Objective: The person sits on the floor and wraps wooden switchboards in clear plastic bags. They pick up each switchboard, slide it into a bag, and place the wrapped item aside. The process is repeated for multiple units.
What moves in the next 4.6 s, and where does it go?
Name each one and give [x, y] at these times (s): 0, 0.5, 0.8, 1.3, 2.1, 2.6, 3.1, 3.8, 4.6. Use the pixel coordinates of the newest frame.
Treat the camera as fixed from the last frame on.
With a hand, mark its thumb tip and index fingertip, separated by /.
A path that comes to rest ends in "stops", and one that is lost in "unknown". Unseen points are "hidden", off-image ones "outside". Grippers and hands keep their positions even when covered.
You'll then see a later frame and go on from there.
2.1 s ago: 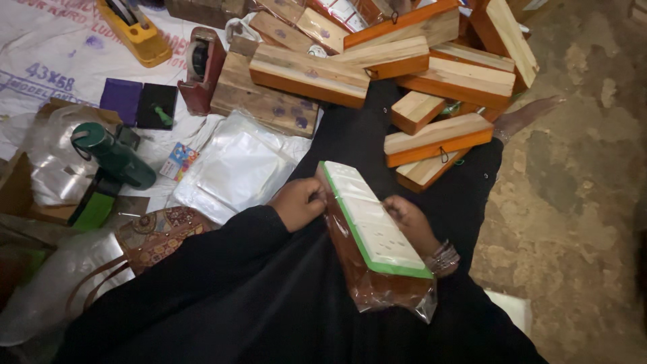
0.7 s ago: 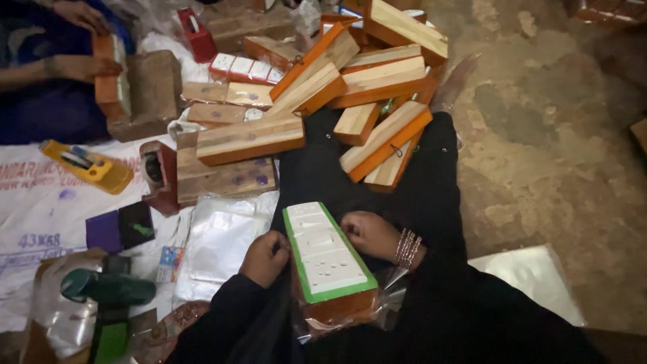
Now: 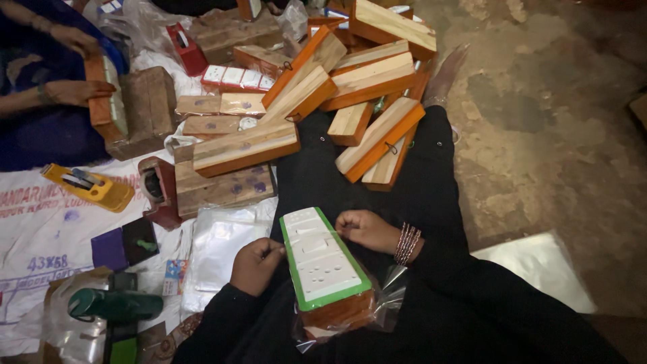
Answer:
green-rimmed wooden switchboard: [323, 265] [326, 267] [330, 265] [336, 269] [347, 274] [343, 276] [320, 279] [295, 277] [257, 281]
clear plastic bag: [334, 285] [337, 286] [341, 283] [348, 286] [359, 288] [353, 289] [325, 293] [296, 285] [259, 285]
left hand: [281, 250]/[282, 252] [284, 251]/[286, 254] [284, 246]/[286, 241] [296, 239]/[295, 235] [290, 251]/[291, 245] [290, 246]/[292, 246] [279, 231]/[280, 232] [279, 212]/[277, 215] [262, 255]/[265, 231]
right hand: [339, 232]/[338, 234] [339, 232]/[337, 233] [340, 228]/[339, 227] [338, 227]/[336, 224] [347, 231]/[344, 229] [344, 230]/[342, 230] [332, 224]/[330, 222] [321, 215]/[322, 212] [320, 244]/[301, 217]

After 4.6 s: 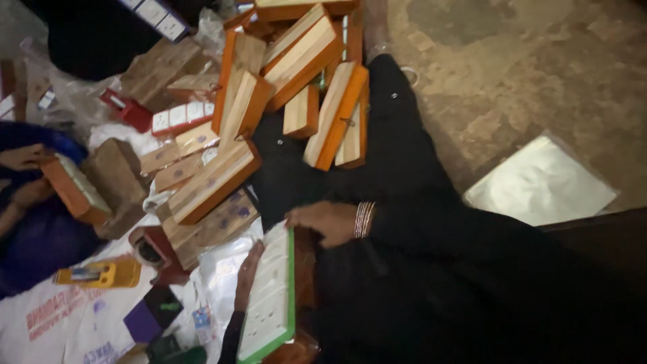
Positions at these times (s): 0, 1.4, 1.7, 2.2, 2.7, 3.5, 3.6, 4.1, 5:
green-rimmed wooden switchboard: [275, 298] [274, 198] [281, 197] [273, 181] [197, 151] [196, 148] [174, 148] stops
clear plastic bag: [278, 301] [273, 205] [280, 203] [278, 186] [202, 154] [198, 149] [177, 149] stops
blue-rimmed orange wooden switchboard: [214, 182] [214, 182] [214, 182] [214, 182] [214, 182] [214, 182] [214, 182] [208, 187] [303, 225]
left hand: [276, 269]/[269, 246] [309, 249]/[308, 244] [322, 254]/[319, 252] [327, 229]/[324, 211] [214, 176]/[216, 173] [223, 176]/[214, 162] [247, 187]/[232, 163] [250, 199]/[231, 162] [326, 269]/[325, 256]
right hand: [320, 241]/[290, 224] [327, 214]/[322, 208] [333, 205]/[323, 204] [347, 220]/[332, 186] [353, 244]/[346, 238] [367, 234]/[360, 230] [369, 231]/[362, 226] [346, 200]/[342, 184] [369, 196]/[357, 167]

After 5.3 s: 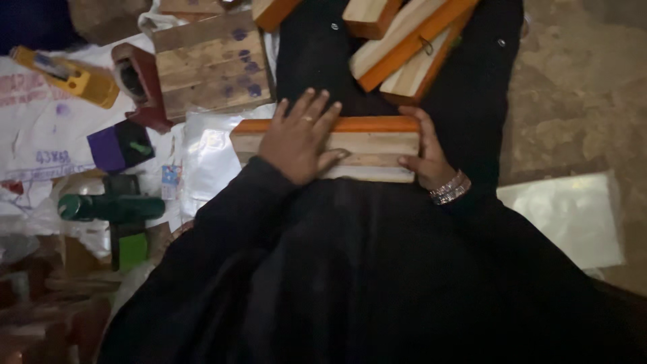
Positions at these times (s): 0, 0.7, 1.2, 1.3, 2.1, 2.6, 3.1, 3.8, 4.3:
blue-rimmed orange wooden switchboard: [326, 149] [335, 126] [337, 120] [339, 120] [343, 116] [347, 115] [348, 113] [335, 121] [324, 126]
clear plastic bag: hidden hidden [229, 156] [230, 156] [235, 145] [232, 148] [233, 143] [211, 147] [175, 121]
left hand: [345, 151]/[333, 101] [263, 152]/[244, 130] [252, 199]/[235, 189] [253, 195]/[238, 188] [227, 187]/[225, 175] [226, 174]/[228, 174] [226, 166]/[227, 167] [192, 160]/[187, 162] [140, 137]/[146, 133]
right hand: [398, 158]/[406, 106] [418, 120]/[418, 96] [414, 115]/[419, 96] [414, 113]/[418, 93] [421, 114]/[426, 93] [418, 111]/[424, 92] [413, 107]/[420, 89] [400, 115]/[408, 98] [378, 126]/[385, 101]

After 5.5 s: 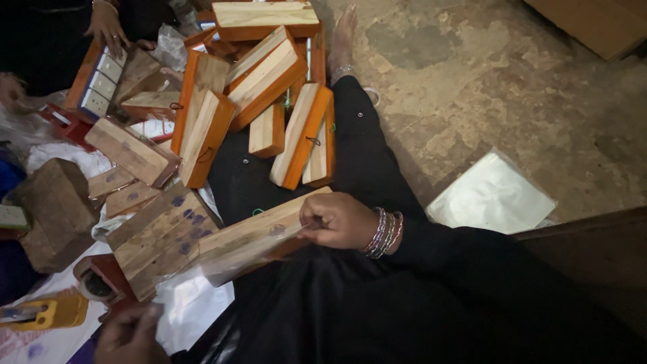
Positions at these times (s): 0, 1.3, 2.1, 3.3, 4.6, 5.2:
blue-rimmed orange wooden switchboard: [265, 237] [265, 237] [265, 237] [265, 237] [226, 237] [224, 236]
clear plastic bag: [227, 268] [338, 223] [340, 228] [331, 241] [286, 293] [265, 287]
left hand: [159, 308]/[154, 309] [278, 287]/[268, 274] [274, 285]/[271, 280] [285, 333]/[283, 324] [184, 265]/[150, 242] [210, 275]/[221, 262]
right hand: [300, 238]/[317, 226] [283, 282]/[290, 268] [289, 277]/[289, 276] [295, 260]/[303, 263] [287, 245]/[286, 256] [263, 253]/[258, 265]

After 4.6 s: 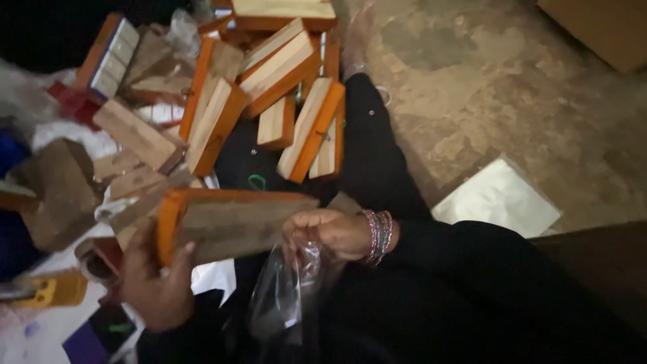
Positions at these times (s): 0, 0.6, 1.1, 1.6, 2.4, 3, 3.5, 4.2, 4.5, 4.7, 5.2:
blue-rimmed orange wooden switchboard: [235, 224] [231, 222] [227, 232] [229, 235] [254, 218] [256, 227] [269, 231] [274, 235] [273, 239] [278, 241] [281, 245]
clear plastic bag: [291, 283] [272, 275] [262, 264] [261, 272] [292, 256] [272, 252] [273, 246] [282, 240] [282, 240] [293, 241] [296, 245]
left hand: [191, 249]/[158, 225] [217, 260]/[229, 248] [225, 287]/[220, 274] [237, 293]/[224, 286] [251, 280]/[257, 272] [214, 266]/[212, 267] [207, 262]/[211, 268] [213, 267]/[216, 269] [213, 268]/[217, 269] [220, 274]/[225, 275] [226, 275]/[231, 279]
right hand: [294, 236]/[293, 246] [271, 241]/[266, 253] [265, 230]/[258, 237] [263, 240]/[268, 234] [293, 212]/[302, 212] [291, 199]/[301, 203] [290, 190]/[291, 192] [290, 188]/[278, 195] [290, 191]/[289, 199] [296, 194]/[294, 200] [302, 199]/[295, 202]

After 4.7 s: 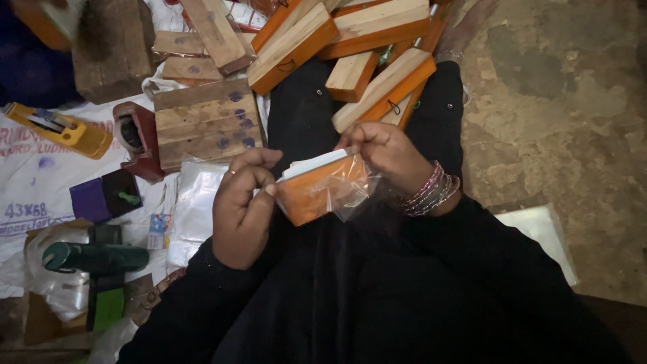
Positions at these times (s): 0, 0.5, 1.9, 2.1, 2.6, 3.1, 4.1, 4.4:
blue-rimmed orange wooden switchboard: [322, 186] [323, 191] [327, 173] [326, 176] [324, 176] [334, 179] [331, 208] [319, 235]
clear plastic bag: [342, 192] [343, 197] [340, 182] [342, 185] [343, 178] [356, 169] [359, 196] [343, 264]
left hand: [265, 190]/[268, 193] [268, 194]/[271, 200] [279, 184]/[282, 189] [279, 186]/[282, 192] [278, 188]/[282, 192] [281, 184]/[284, 190] [279, 202]/[283, 205] [276, 226]/[278, 227]
right hand: [359, 150]/[356, 154] [363, 158]/[357, 157] [360, 155]/[350, 152] [368, 154]/[356, 153] [359, 147]/[352, 150] [358, 134]/[348, 140] [354, 176]/[347, 174] [349, 215]/[343, 208]

